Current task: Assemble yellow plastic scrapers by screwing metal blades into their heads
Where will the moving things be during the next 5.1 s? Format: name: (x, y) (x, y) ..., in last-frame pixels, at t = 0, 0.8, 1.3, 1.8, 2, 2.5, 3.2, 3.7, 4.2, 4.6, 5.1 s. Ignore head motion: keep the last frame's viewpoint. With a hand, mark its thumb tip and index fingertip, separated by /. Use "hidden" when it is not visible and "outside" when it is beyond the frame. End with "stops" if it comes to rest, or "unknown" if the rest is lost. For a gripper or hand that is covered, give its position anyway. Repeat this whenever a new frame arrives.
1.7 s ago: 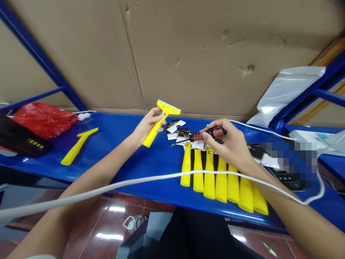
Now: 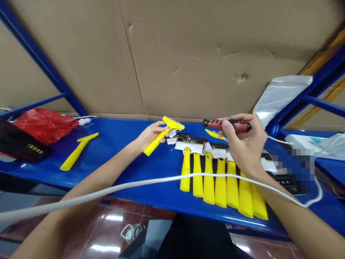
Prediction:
red and black screwdriver: (221, 125) (216, 127) (213, 129) (213, 130) (212, 131) (208, 136) (213, 129) (217, 127) (215, 129) (220, 129) (221, 129)
right hand: (223, 120)/(231, 120) (216, 123)/(225, 122) (212, 129)/(218, 125) (213, 130)/(217, 126) (212, 132)/(216, 127) (205, 141)/(205, 136) (208, 135)/(217, 117) (210, 129)/(224, 118) (209, 134)/(218, 124) (211, 130)/(226, 121) (210, 131)/(228, 118)

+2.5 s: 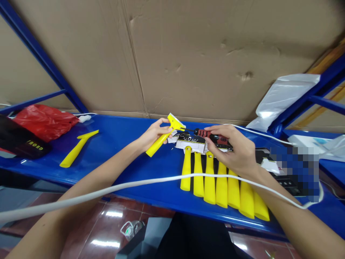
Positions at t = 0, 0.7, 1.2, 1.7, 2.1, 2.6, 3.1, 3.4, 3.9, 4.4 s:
red and black screwdriver: (210, 135) (215, 128) (220, 127) (217, 128) (222, 128) (224, 128) (218, 132) (225, 126) (220, 129) (224, 108)
right hand: (207, 140)/(207, 135) (210, 134)/(220, 116) (212, 128)/(227, 117) (211, 133)/(221, 123) (214, 129)/(230, 120) (213, 130)/(232, 117) (207, 136)/(221, 126) (215, 125)/(230, 121) (213, 137)/(221, 132) (210, 117)/(227, 101)

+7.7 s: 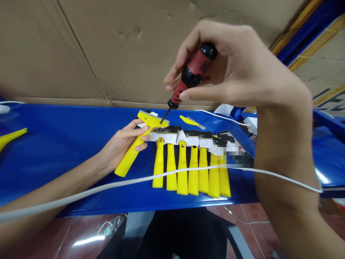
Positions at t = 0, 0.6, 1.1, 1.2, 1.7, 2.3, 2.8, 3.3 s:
red and black screwdriver: (188, 78) (185, 70) (185, 71) (186, 68) (181, 70) (180, 73) stops
left hand: (150, 130)/(147, 122) (148, 128)/(143, 119) (149, 129)/(144, 120) (146, 127)/(142, 118) (145, 126)/(142, 114) (147, 127)/(143, 119) (146, 126)/(141, 119) (145, 125)/(140, 117)
right hand: (178, 112)/(187, 68) (170, 103)/(178, 57) (176, 105)/(183, 55) (171, 99)/(185, 55) (169, 96)/(165, 55) (171, 104)/(171, 58) (171, 95)/(168, 57) (168, 98)/(161, 45)

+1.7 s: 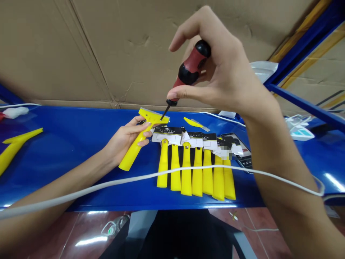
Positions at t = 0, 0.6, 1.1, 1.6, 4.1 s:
yellow plastic scraper with metal blade: (142, 135) (143, 138) (142, 137) (141, 136) (123, 115)
red and black screwdriver: (187, 76) (186, 78) (189, 78) (188, 78) (183, 97)
left hand: (151, 127)/(148, 116) (153, 129)/(149, 120) (152, 127)/(147, 120) (150, 126)/(146, 119) (129, 107)/(118, 99)
right hand: (175, 99)/(172, 62) (176, 107)/(178, 65) (177, 98)/(175, 64) (174, 101)/(169, 53) (177, 111)/(180, 105)

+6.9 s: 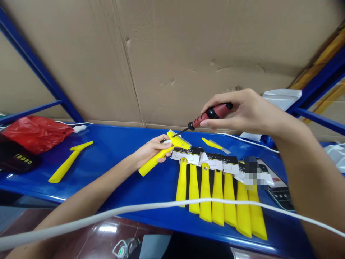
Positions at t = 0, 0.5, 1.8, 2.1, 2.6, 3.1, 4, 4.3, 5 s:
yellow plastic scraper with metal blade: (162, 153) (164, 156) (168, 159) (167, 157) (166, 157) (166, 156) stops
red and black screwdriver: (207, 117) (199, 125) (197, 120) (199, 120) (194, 121) (194, 122) (181, 114) (186, 115) (185, 114)
left hand: (173, 145)/(172, 140) (176, 148)/(171, 143) (179, 151)/(175, 146) (178, 149)/(174, 144) (176, 148)/(172, 142) (177, 147)/(170, 142) (177, 146)/(169, 142) stops
right hand: (199, 126)/(203, 120) (196, 137)/(187, 122) (190, 134)/(189, 119) (190, 134)/(193, 118) (185, 137)/(186, 118) (187, 136)/(185, 120) (170, 125)/(170, 116) (173, 127)/(176, 115) (179, 129)/(180, 114)

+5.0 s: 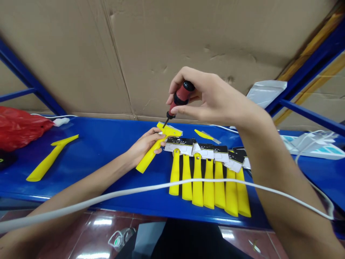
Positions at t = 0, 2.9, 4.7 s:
yellow plastic scraper with metal blade: (156, 146) (157, 147) (152, 135)
red and black screwdriver: (178, 101) (176, 103) (180, 108)
left hand: (167, 136)/(160, 132) (169, 140)/(162, 134) (160, 133)/(155, 121)
right hand: (171, 117)/(173, 101) (169, 125)/(171, 104) (171, 124)/(186, 115)

